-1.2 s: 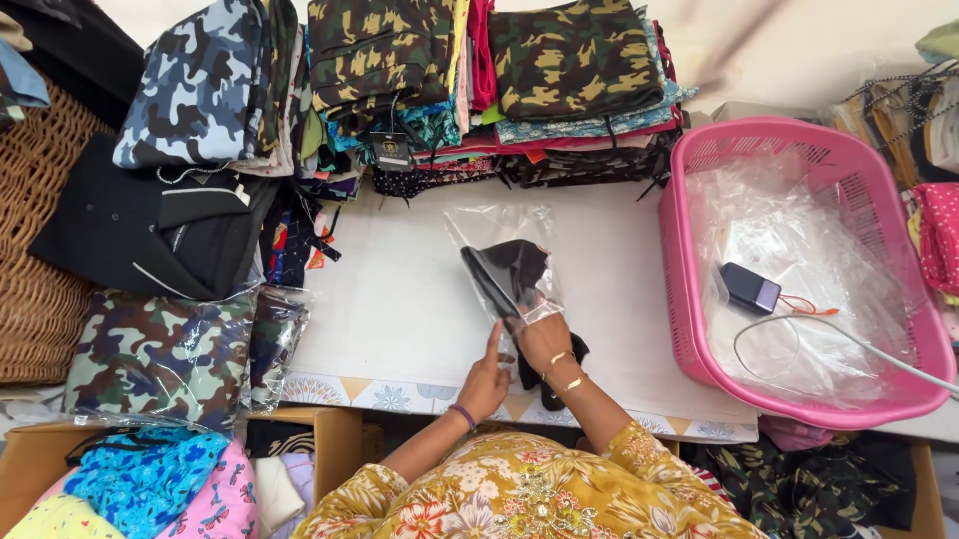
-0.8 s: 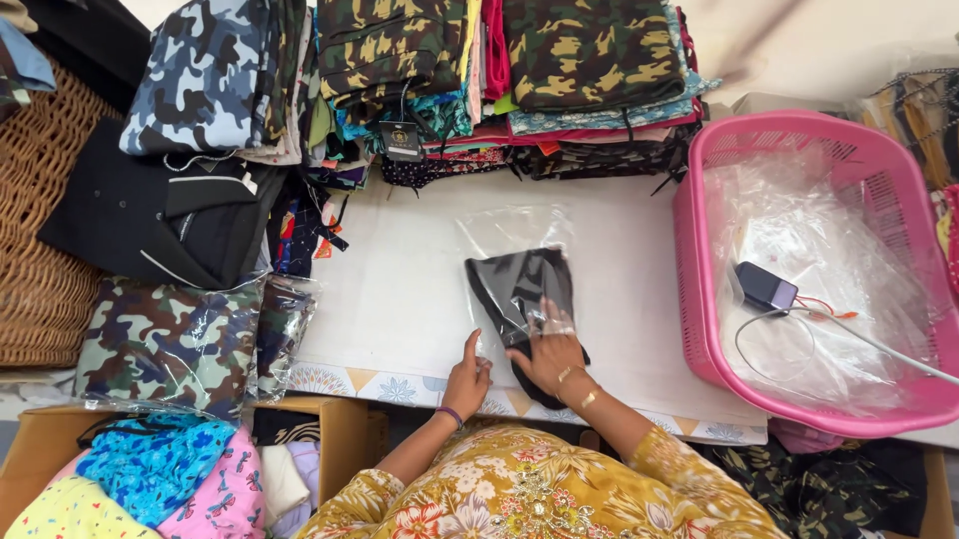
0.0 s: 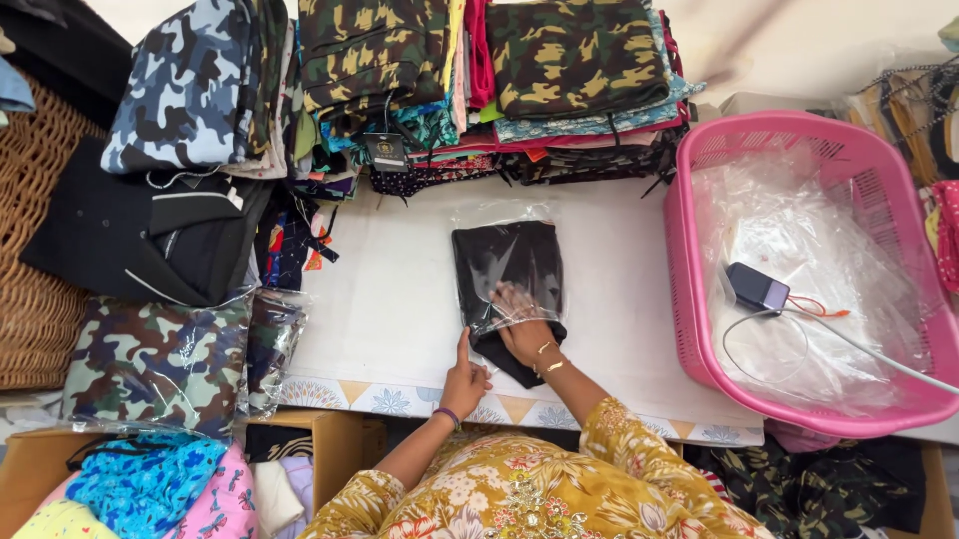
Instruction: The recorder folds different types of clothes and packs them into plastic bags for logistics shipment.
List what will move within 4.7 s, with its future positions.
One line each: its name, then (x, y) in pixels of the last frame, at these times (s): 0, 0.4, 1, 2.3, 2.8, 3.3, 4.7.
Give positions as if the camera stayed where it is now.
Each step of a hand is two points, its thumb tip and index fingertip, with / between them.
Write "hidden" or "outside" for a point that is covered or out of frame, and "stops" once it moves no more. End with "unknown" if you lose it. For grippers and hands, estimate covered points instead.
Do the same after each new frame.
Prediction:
folded black garment: (509, 290) (508, 271) (504, 269) (504, 282) (511, 281) (513, 332) (496, 333)
clear plastic bag: (508, 269) (509, 282) (505, 274) (504, 284) (511, 284) (513, 329) (496, 330)
left hand: (482, 370)/(465, 328) (480, 375)/(461, 329) (518, 393)/(514, 351) (458, 318)/(449, 306) (457, 333)/(454, 315) (458, 293)/(453, 281) (443, 285)/(411, 269)
right hand: (493, 322)/(491, 290) (489, 311)/(490, 275) (539, 359)/(546, 328) (562, 348)/(562, 327) (556, 303)/(556, 298) (557, 244)/(558, 252) (495, 294)/(508, 261)

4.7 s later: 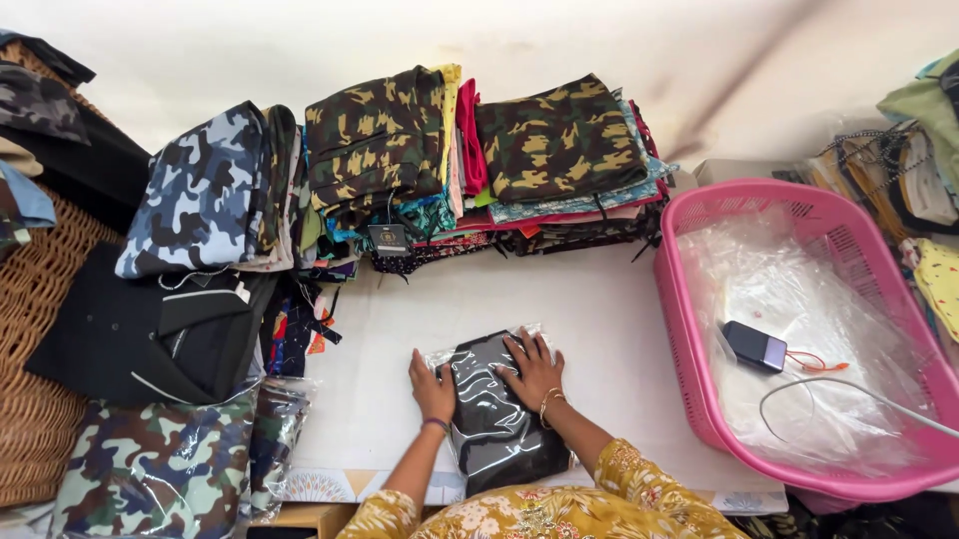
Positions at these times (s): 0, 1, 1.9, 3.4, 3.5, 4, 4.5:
folded black garment: (501, 410) (523, 434) (168, 455) (147, 462) (149, 459) (159, 466) (159, 466)
clear plastic bag: (501, 407) (522, 430) (169, 458) (150, 462) (152, 459) (162, 468) (162, 468)
clear plastic bag: hidden hidden hidden (743, 318) (716, 313) (496, 334) (469, 362)
left hand: (445, 364)/(412, 350) (483, 406)/(488, 406) (95, 523)/outside (178, 409)/(117, 414) (174, 409)/(114, 419) (342, 391)/(347, 370) (390, 380)/(390, 338)
right hand: (497, 371)/(507, 336) (554, 353)/(557, 338) (578, 389)/(578, 366) (750, 254)/(732, 252) (713, 256)/(701, 252) (465, 426)/(451, 418) (524, 396)/(531, 353)

